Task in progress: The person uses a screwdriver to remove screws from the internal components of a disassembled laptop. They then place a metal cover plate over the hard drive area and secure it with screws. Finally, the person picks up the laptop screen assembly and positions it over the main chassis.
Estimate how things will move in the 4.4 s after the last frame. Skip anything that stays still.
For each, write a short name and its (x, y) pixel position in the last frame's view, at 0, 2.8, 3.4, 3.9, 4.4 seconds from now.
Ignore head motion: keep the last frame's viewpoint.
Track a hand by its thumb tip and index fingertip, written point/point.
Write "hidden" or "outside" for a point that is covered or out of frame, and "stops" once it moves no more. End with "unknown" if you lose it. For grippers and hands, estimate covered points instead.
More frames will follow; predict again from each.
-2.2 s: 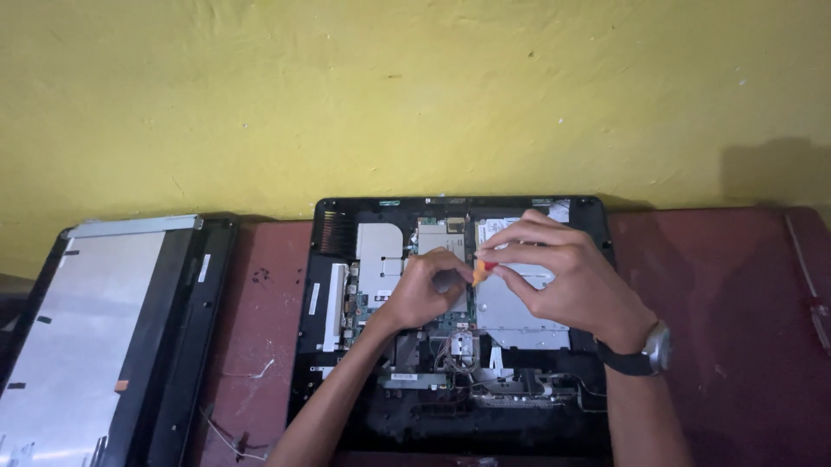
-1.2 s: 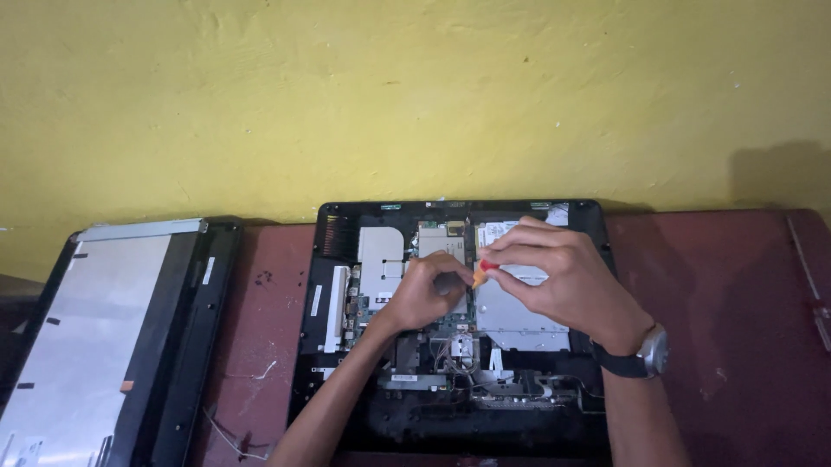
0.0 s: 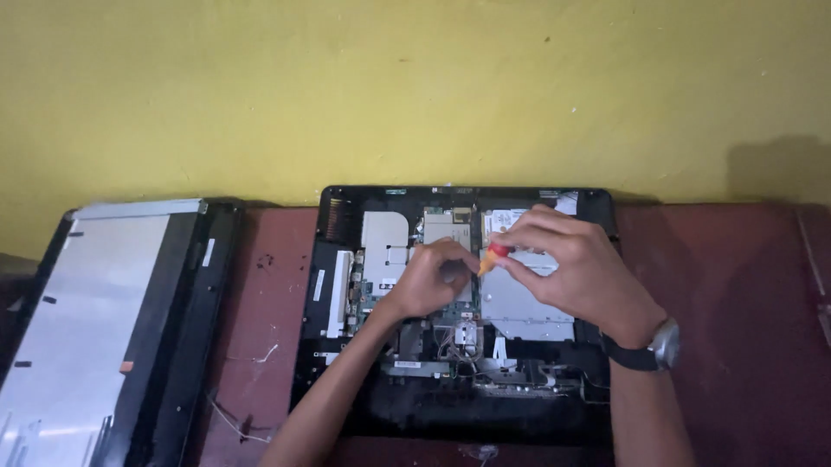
orange screwdriver with red cap: (490, 261) (652, 257) (665, 265) (673, 270) (673, 270)
silver-backed screen panel: (106, 328) (53, 309) (499, 290) (461, 288) (452, 282)
left hand: (467, 278)/(480, 272) outside (392, 212)/(339, 111) (278, 258)/(291, 226) (310, 254)/(302, 226)
right hand: (498, 258)/(493, 249) (605, 284)/(603, 250) (657, 344)/(664, 353) (633, 311)/(633, 292) (597, 307)/(624, 274)

